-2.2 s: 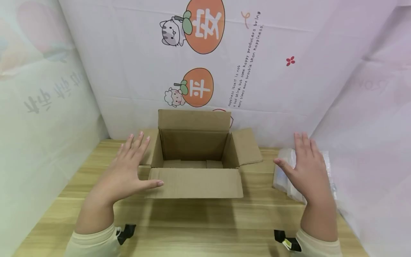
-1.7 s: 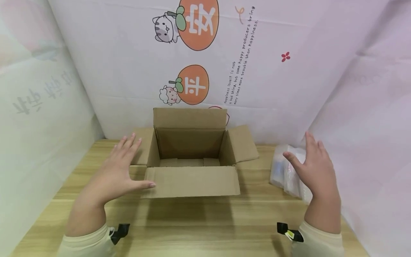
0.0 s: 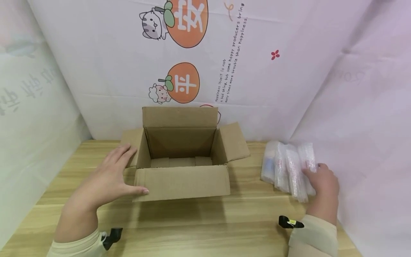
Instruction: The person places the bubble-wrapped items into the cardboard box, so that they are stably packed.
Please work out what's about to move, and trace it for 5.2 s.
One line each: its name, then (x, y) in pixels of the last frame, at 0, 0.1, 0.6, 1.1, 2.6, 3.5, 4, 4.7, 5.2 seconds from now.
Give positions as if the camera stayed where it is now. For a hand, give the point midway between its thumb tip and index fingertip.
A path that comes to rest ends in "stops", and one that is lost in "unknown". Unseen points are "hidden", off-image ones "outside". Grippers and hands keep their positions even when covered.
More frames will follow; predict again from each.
bubble-wrapped pack with pink label: (310, 166) (309, 166) (310, 162) (305, 154) (268, 130) (228, 119) (206, 124) (185, 138) (179, 146)
right hand: (316, 165) (316, 165) (316, 161) (308, 152) (269, 128) (234, 121) (213, 126) (191, 137) (182, 146)

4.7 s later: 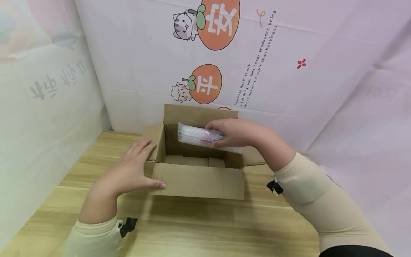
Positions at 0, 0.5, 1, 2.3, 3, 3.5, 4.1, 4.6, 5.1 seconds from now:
bubble-wrapped pack with pink label: (208, 138) (201, 146) (198, 152) hidden hidden hidden hidden hidden hidden
right hand: (213, 138) (204, 146) (201, 152) (226, 132) (268, 121) (300, 127) (317, 149) (320, 166) (318, 176)

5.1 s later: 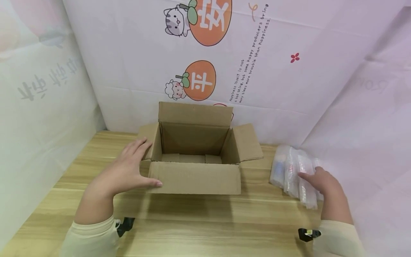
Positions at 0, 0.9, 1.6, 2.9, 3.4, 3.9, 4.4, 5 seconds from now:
bubble-wrapped pack with pink label: (306, 179) (309, 177) (306, 159) (279, 127) (259, 122) (237, 121) (218, 122) (203, 131)
right hand: (313, 170) (313, 167) (306, 149) (275, 115) (256, 112) (232, 112) (212, 117) (198, 128)

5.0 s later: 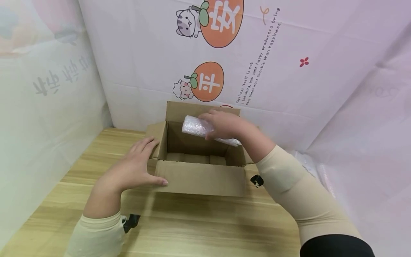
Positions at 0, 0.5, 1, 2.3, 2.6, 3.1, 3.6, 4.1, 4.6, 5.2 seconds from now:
bubble-wrapped pack with pink label: (211, 131) (206, 136) (208, 161) stops
right hand: (206, 129) (201, 135) (201, 135) (235, 122) (245, 123) (268, 123) (297, 130) (315, 145) (310, 159) (305, 168)

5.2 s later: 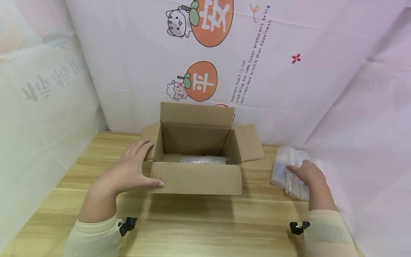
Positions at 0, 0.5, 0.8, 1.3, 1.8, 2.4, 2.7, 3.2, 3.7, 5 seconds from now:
bubble-wrapped pack with red print: (294, 173) (294, 172) (294, 172) (294, 172) (294, 170) (295, 158) (293, 149) (285, 137) (273, 123) (212, 122)
right hand: (300, 165) (298, 167) (298, 167) (298, 166) (297, 164) (299, 151) (296, 142) (286, 129) (273, 117) (212, 120)

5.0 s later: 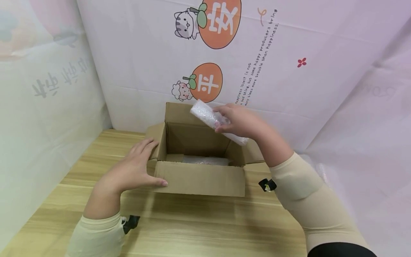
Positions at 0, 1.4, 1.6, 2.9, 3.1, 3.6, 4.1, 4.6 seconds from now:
bubble-wrapped pack with red print: (219, 123) (194, 151) stops
right hand: (218, 121) (202, 139) (202, 139) (238, 115) (249, 112) (284, 115) (309, 131) (329, 150)

